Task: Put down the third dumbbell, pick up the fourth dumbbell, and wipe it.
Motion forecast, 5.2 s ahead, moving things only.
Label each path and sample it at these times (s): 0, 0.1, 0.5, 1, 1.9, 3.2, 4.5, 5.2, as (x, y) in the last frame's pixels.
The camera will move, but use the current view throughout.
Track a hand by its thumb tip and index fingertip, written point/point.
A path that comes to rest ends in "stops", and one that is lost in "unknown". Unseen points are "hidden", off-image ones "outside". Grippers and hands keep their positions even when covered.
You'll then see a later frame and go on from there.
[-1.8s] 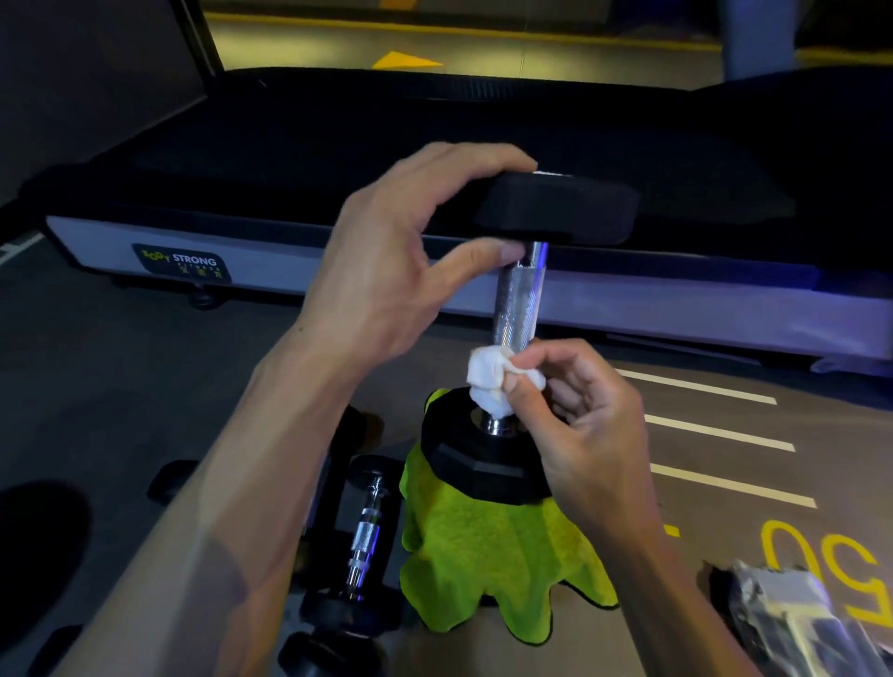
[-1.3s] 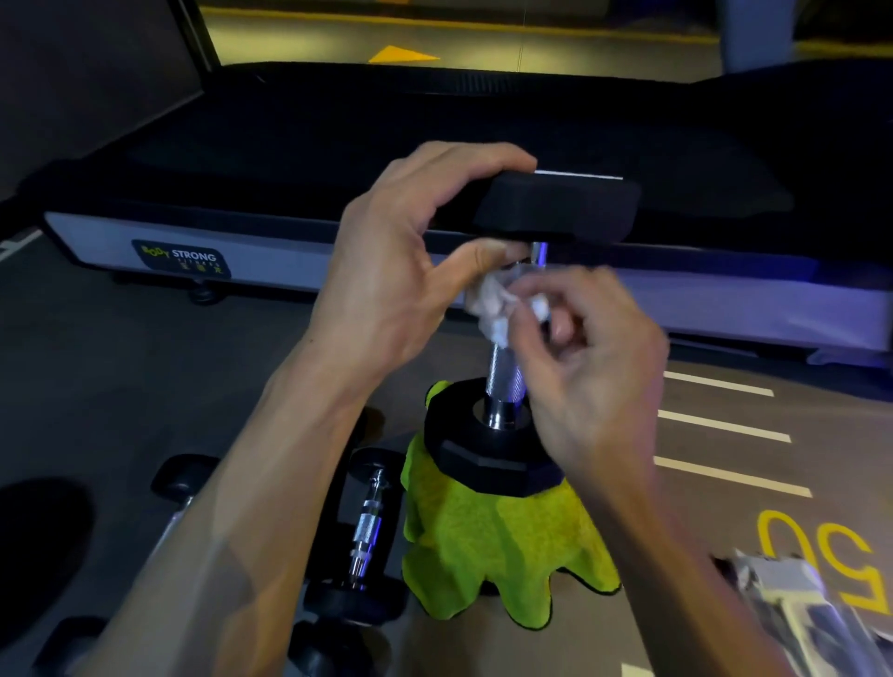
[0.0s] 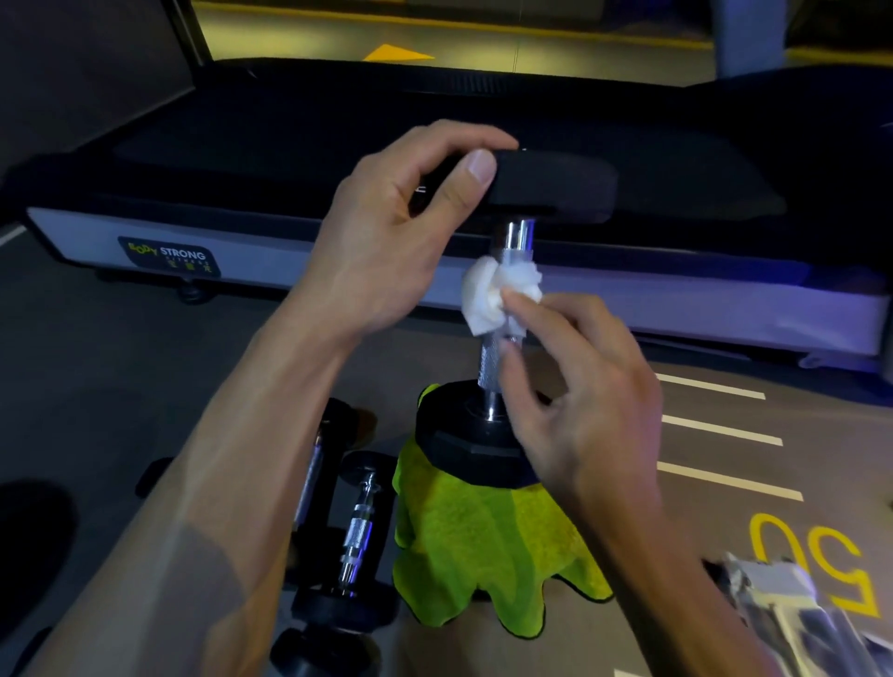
black dumbbell with chrome handle: (504, 310) (507, 311) (506, 311) (497, 315) (507, 322) (491, 315) (484, 355) (474, 359)
white wet wipe: (498, 296) (501, 289) (505, 275) (498, 333) (489, 403) (486, 390) (483, 417) (462, 433)
left hand: (480, 156)/(503, 145) (484, 157)/(508, 148) (479, 161)/(506, 151) (451, 176)/(476, 163) (475, 177)/(499, 165) (445, 171)/(476, 164) (540, 261)/(446, 186) (515, 250)/(442, 193)
right hand: (513, 339)/(513, 296) (506, 328)/(516, 278) (495, 346)/(520, 264) (516, 383)/(511, 328) (489, 412)/(509, 421) (490, 395)/(512, 379) (477, 427)/(465, 406) (464, 422)/(459, 401)

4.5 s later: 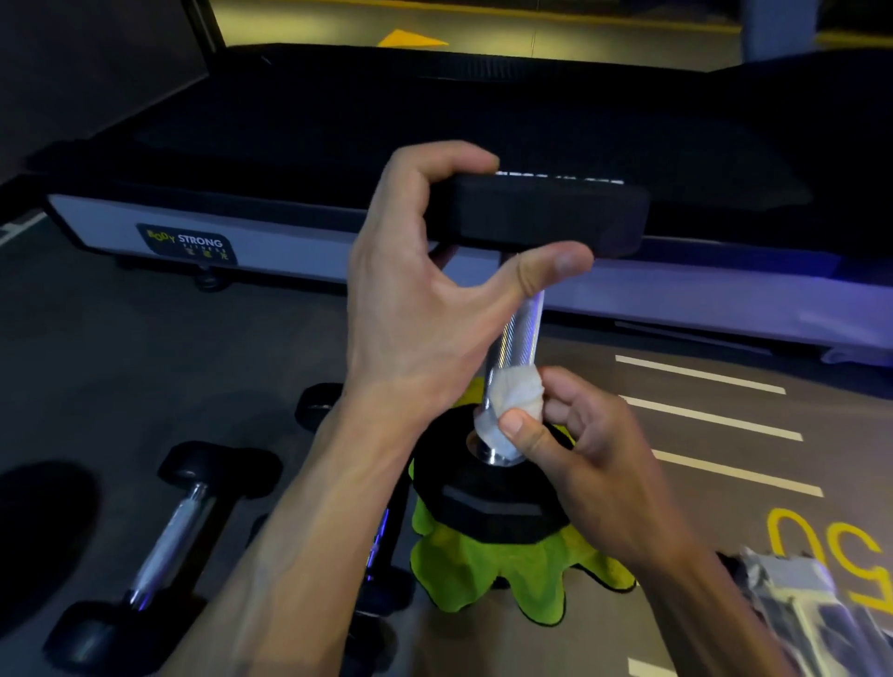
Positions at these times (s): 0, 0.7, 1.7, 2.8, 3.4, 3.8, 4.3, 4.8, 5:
black dumbbell with chrome handle: (516, 342) (507, 345) (498, 336) (503, 335) (505, 333) (501, 340) (498, 337) (487, 355) (503, 359)
white wet wipe: (511, 405) (490, 420) (494, 378) (508, 276) (481, 388) (485, 421) (503, 423) (505, 423) (512, 421)
left hand: (582, 245)/(484, 168) (555, 233)/(477, 176) (517, 203)/(467, 174) (471, 169)/(478, 176) (468, 171)/(473, 180) (456, 182)/(467, 185) (454, 173)/(472, 180) (521, 234)/(455, 171) (582, 265)/(486, 177)
right hand: (504, 415)/(492, 394) (492, 410)/(489, 388) (495, 418)/(478, 399) (519, 355)/(511, 288) (499, 414)/(459, 387) (516, 433)/(480, 449) (543, 427)/(518, 414) (458, 426)/(463, 407) (472, 426)/(474, 400)

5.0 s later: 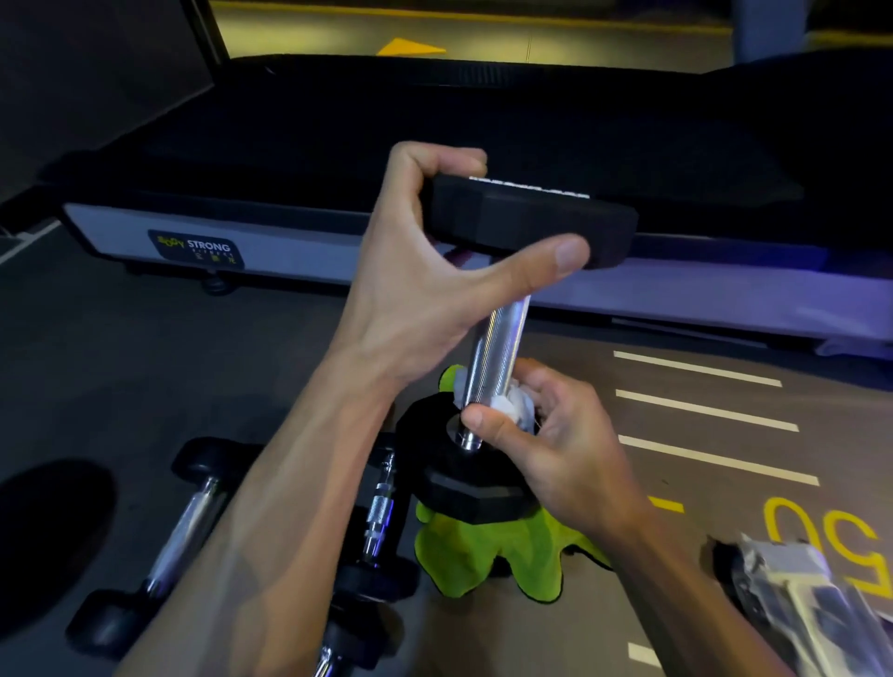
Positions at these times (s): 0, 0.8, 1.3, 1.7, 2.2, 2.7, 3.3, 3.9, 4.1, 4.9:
black dumbbell with chrome handle: (497, 342) (521, 357) (493, 345) (493, 344) (491, 334) (496, 336) (499, 345) (503, 343) (505, 341) (515, 342)
white wet wipe: (508, 403) (539, 440) (519, 438) (503, 362) (495, 377) (502, 373) (577, 397) (552, 388) (535, 411) (560, 394)
left hand: (563, 251)/(477, 175) (516, 246)/(521, 200) (457, 221)/(486, 189) (457, 223)/(486, 190) (450, 216)/(472, 188) (458, 211)/(485, 185) (476, 218)/(502, 193) (480, 216)/(502, 191) (484, 216)/(508, 193) (505, 214)/(522, 191)
right hand: (471, 408)/(472, 385) (495, 459)/(505, 393) (501, 450)/(495, 453) (507, 369)/(488, 355) (505, 381)/(488, 361) (534, 396)/(496, 350) (576, 412)/(594, 330) (528, 351)/(531, 337) (553, 380)/(530, 370) (566, 374)/(548, 376)

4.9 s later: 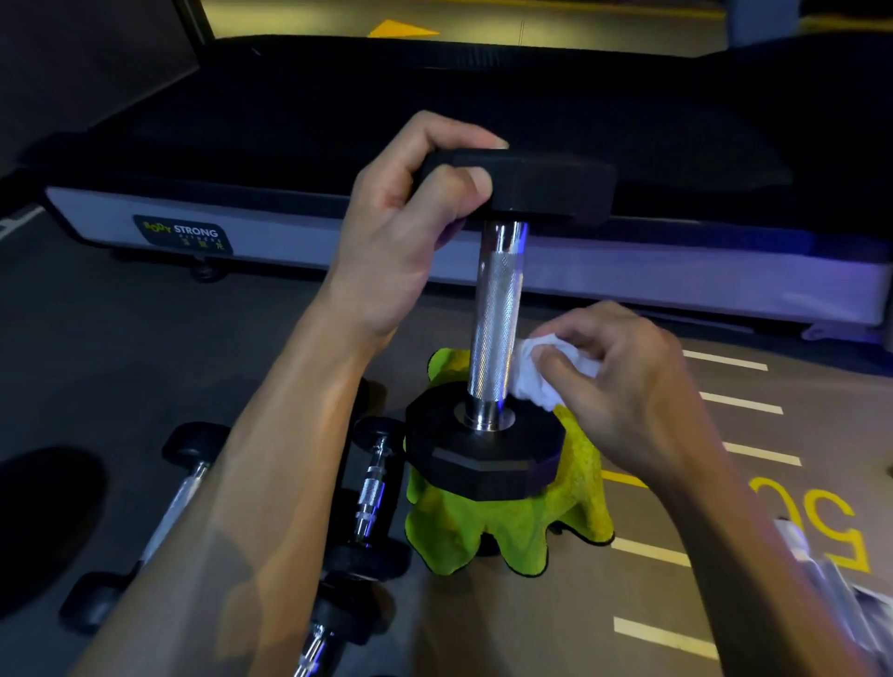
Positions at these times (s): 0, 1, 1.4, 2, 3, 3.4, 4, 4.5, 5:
black dumbbell with chrome handle: (495, 317) (481, 321) (506, 316) (520, 319) (513, 314) (512, 314) (501, 309) (491, 318) (486, 312)
white wet wipe: (543, 371) (498, 402) (490, 394) (519, 387) (510, 370) (509, 355) (505, 334) (508, 324) (493, 366)
left hand: (484, 186)/(501, 164) (454, 198)/(479, 169) (513, 181)/(519, 158) (542, 185)/(540, 161) (524, 174)/(525, 148) (521, 176)/(523, 150) (498, 171)/(496, 144) (477, 185)/(479, 158) (475, 180)/(472, 157)
right hand: (549, 352)/(531, 354) (479, 396)/(449, 372) (470, 392)/(503, 398) (517, 381)/(561, 367) (506, 341)/(486, 385) (510, 340)/(476, 369) (494, 331)/(484, 326) (499, 307)/(467, 313) (446, 392)/(487, 367)

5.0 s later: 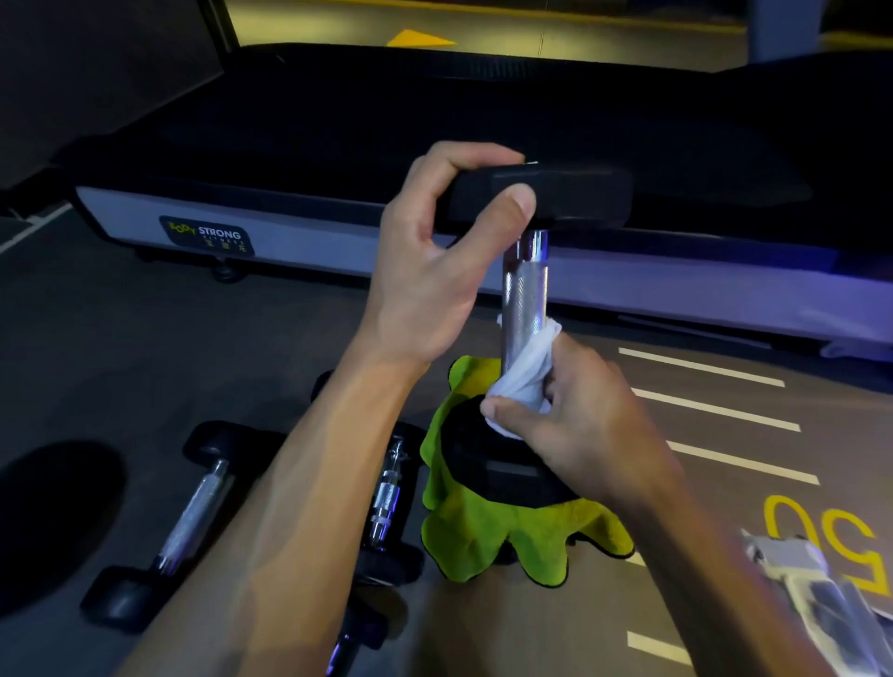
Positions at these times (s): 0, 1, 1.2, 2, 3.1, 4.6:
black dumbbell with chrome handle: (523, 324) (551, 328) (549, 326) (548, 324) (546, 329) (556, 329)
white wet wipe: (523, 377) (542, 375) (545, 360) (535, 350) (531, 347) (608, 360)
left hand: (520, 196)/(515, 173) (582, 204)/(568, 176) (580, 200)/(564, 170) (573, 199)/(561, 168) (569, 197)/(560, 166) (584, 191)/(574, 161)
right hand: (477, 400)/(516, 377) (505, 377)/(538, 394) (517, 336)/(514, 364) (504, 358)/(517, 330) (519, 301)/(500, 344) (629, 330)/(577, 328)

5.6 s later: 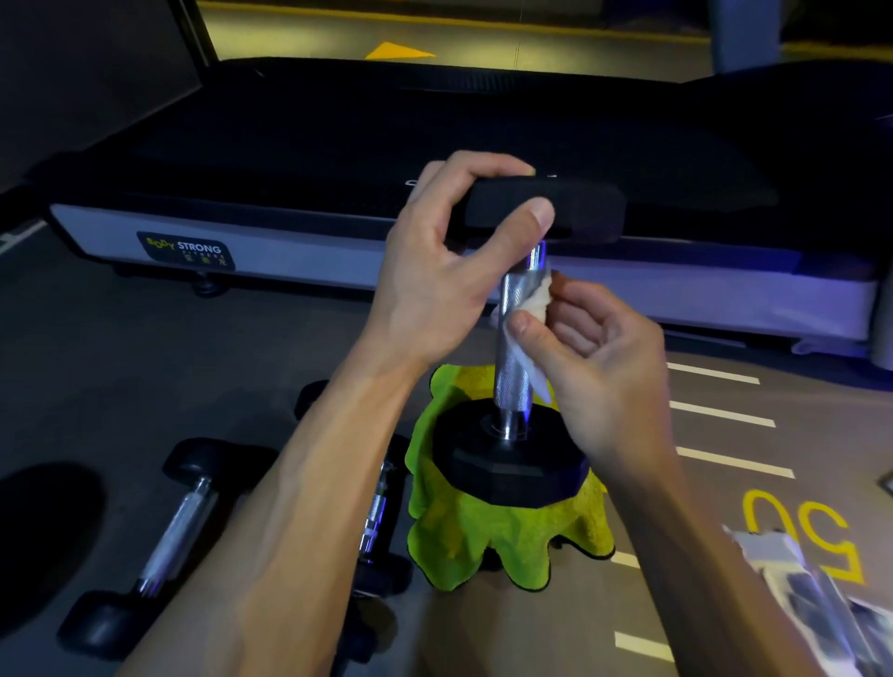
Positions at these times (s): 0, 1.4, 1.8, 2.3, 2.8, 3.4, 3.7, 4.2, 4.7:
black dumbbell with chrome handle: (518, 335) (506, 333) (493, 350) (507, 356) (515, 348) stops
white wet wipe: (530, 324) (529, 292) (488, 301) (516, 315) (535, 345) (546, 347) (570, 362) (579, 358) (482, 423)
left hand: (535, 205)/(527, 177) (508, 204)/(496, 176) (473, 219)/(472, 186) (511, 232)/(501, 193) (524, 225)/(514, 190) stops
right hand: (516, 321)/(539, 285) (521, 275)/(516, 266) (484, 272)/(447, 284) (491, 305)/(493, 348) (519, 350)/(486, 341) (490, 413)/(504, 395) (519, 375)/(554, 414) (634, 371)/(567, 353) (506, 458)/(470, 455)

